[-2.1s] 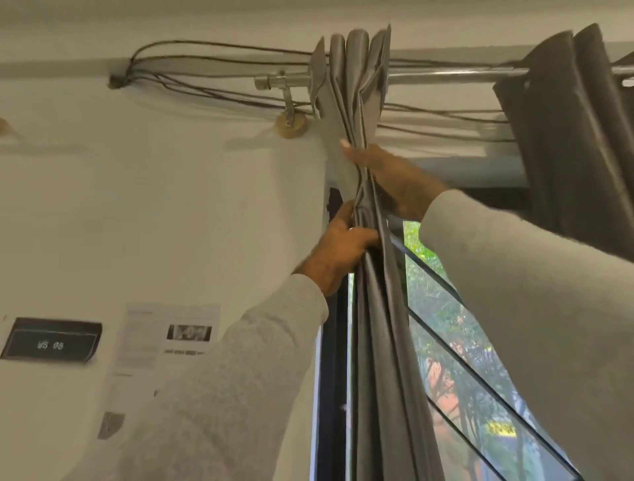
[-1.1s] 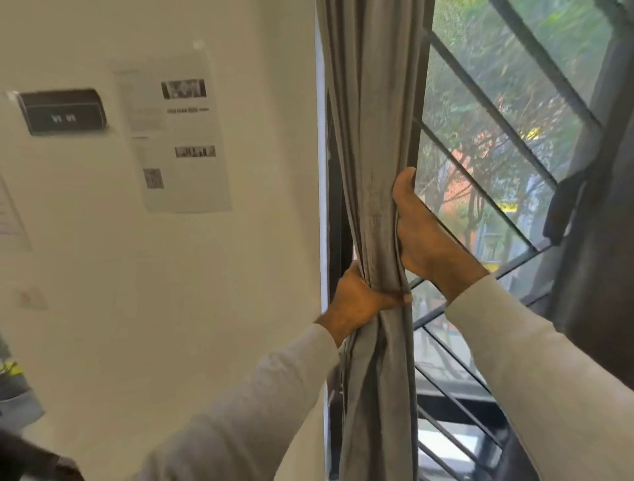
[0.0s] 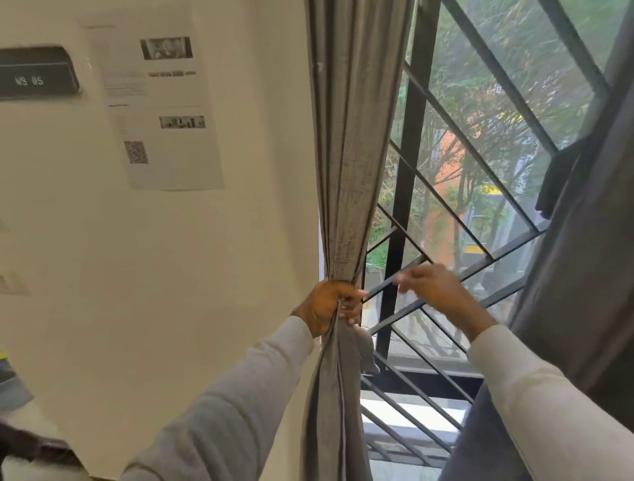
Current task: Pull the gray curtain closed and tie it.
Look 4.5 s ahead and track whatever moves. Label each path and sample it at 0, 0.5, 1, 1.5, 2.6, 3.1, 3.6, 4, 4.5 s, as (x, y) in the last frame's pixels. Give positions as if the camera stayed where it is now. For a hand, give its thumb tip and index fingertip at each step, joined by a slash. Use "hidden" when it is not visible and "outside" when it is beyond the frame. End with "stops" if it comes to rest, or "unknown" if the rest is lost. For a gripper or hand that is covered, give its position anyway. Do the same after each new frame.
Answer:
gray curtain: (350, 213) (352, 216) (369, 220) (358, 219) (363, 229) (363, 230) (381, 232) (349, 229) (358, 218)
gray fabric tieback: (366, 352) (379, 338) (367, 325) (354, 318) (346, 353) (364, 327) (372, 332) (366, 321) (372, 341)
left hand: (366, 294)/(355, 294) (368, 284)/(359, 283) (385, 269)/(371, 268) (370, 260)/(358, 261) (349, 331)/(361, 335) (360, 306)/(358, 308) (360, 316)/(365, 319) (336, 309)/(357, 301) (352, 338)/(366, 330)
right hand: (396, 275)/(396, 287) (376, 334)/(378, 337) (351, 322)/(364, 316) (331, 322)/(349, 320) (356, 338)/(363, 352) (359, 350)/(359, 350) (380, 345)/(373, 350) (385, 330)/(361, 318) (371, 343)/(367, 344)

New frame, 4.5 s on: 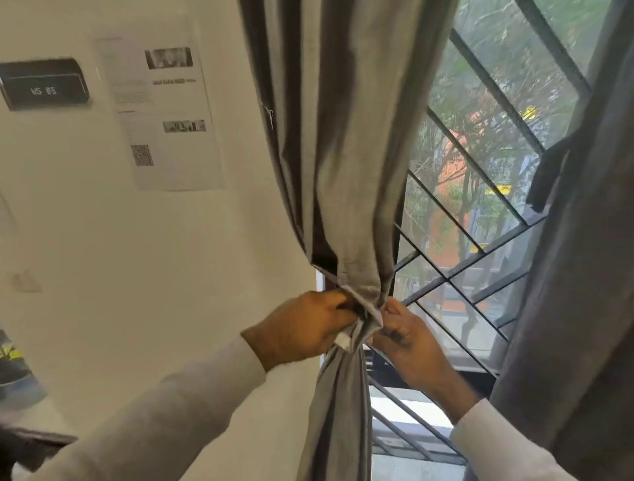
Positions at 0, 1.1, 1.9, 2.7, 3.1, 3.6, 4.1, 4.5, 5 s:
gray curtain: (349, 213) (396, 259) (384, 245) (370, 260) (371, 250) (368, 252) (359, 260) stops
gray fabric tieback: (359, 325) (446, 371) (423, 361) (398, 360) (395, 347) (393, 346) (394, 348) (364, 361) (353, 349)
left hand: (343, 325)/(357, 319) (401, 350)/(408, 342) (406, 351)/(413, 324) (393, 342)/(374, 355) (392, 305)/(390, 328) (374, 351)/(380, 329) (363, 348)/(368, 336) (342, 364)/(348, 360) (335, 353)/(332, 344)
right hand: (361, 331)/(358, 331) (411, 370)/(406, 359) (410, 340)/(425, 338) (400, 339)/(398, 334) (388, 332)/(383, 325) (385, 335)/(381, 343) (393, 333)/(380, 336) (370, 354)/(363, 351) (366, 340)/(358, 332)

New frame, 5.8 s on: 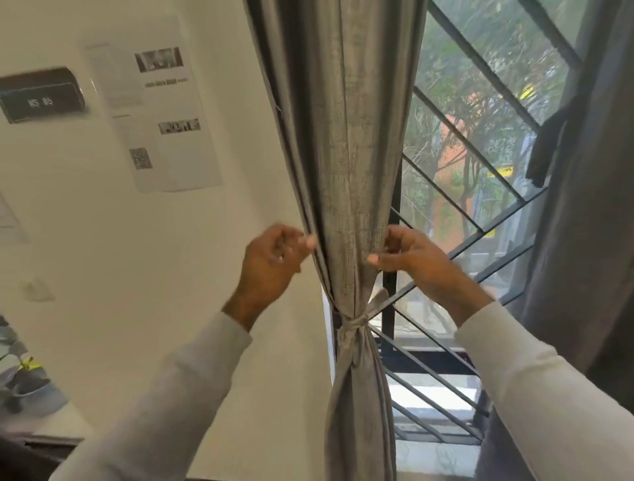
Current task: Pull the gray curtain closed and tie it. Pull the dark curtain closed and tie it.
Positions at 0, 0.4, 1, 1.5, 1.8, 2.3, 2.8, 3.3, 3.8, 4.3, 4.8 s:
gray curtain: (349, 223) (348, 80) outside outside (588, 137) stops
dark brown curtain: (584, 248) (584, 248) (584, 248) (584, 248) (584, 248) outside outside outside outside outside outside
left hand: (314, 239)/(302, 245) (294, 28)/(273, 74) outside/(236, 20) outside outside outside outside outside outside outside outside
right hand: (371, 258)/(371, 250) (399, 10)/(388, 30) outside outside outside outside outside outside unknown

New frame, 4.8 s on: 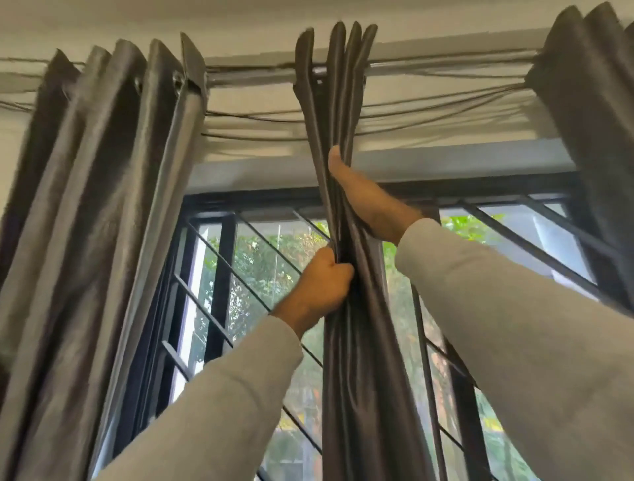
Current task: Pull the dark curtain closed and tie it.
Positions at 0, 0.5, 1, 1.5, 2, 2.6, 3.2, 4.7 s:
dark brown curtain: (357, 268) (345, 425) outside outside outside outside outside outside
left hand: (350, 271)/(356, 263) (361, 409)/(368, 410) outside outside outside outside outside outside/(356, 475)
right hand: (328, 151)/(318, 184) (345, 388)/(333, 370) outside outside outside outside outside outside

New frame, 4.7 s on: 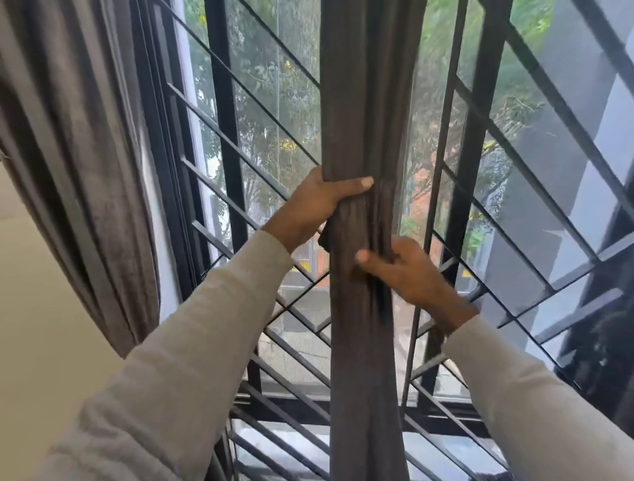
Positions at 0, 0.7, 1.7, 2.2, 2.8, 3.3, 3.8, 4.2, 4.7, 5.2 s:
dark brown curtain: (362, 238) (353, 219) (362, 199) (365, 220) (355, 200) (373, 195) (371, 197) (364, 203) stops
dark fabric tieback: (325, 236) (414, 201) (362, 143) (388, 210) (376, 130) (387, 141) (372, 169) (363, 156) (359, 168) (363, 165)
left hand: (365, 187)/(368, 178) (355, 178)/(348, 178) (330, 214)/(341, 192) (354, 188)/(360, 189) (350, 130)/(339, 129) (371, 154)/(370, 145) (350, 168)/(355, 151) (351, 165)/(360, 140) (352, 207)/(347, 187) (332, 173)/(337, 161)
right hand: (353, 250)/(358, 260) (428, 210)/(427, 209) (359, 134)/(366, 136) (354, 158)/(356, 142) (372, 170)/(384, 149) (391, 141)/(394, 128) (375, 161)/(396, 126) (374, 161)/(367, 151) (372, 156)/(388, 136) (369, 153)/(376, 136)

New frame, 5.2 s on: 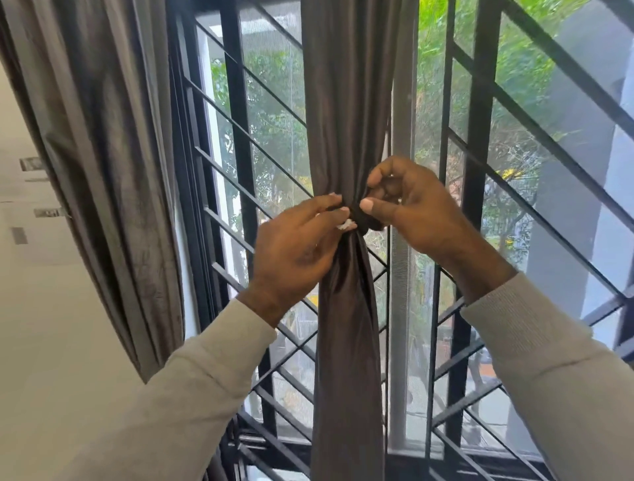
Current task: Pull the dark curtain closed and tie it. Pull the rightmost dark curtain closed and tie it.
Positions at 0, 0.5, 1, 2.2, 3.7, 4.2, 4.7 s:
dark fabric tieback: (357, 218) (356, 233) (361, 229) (360, 227) hidden hidden hidden
left hand: (333, 223)/(337, 212) (323, 240)/(321, 242) (322, 236)/(323, 244) (359, 95)/(343, 135) unknown
right hand: (365, 204)/(371, 189) (392, 220)/(407, 198) (400, 209)/(407, 204) (440, 130)/(435, 176) unknown

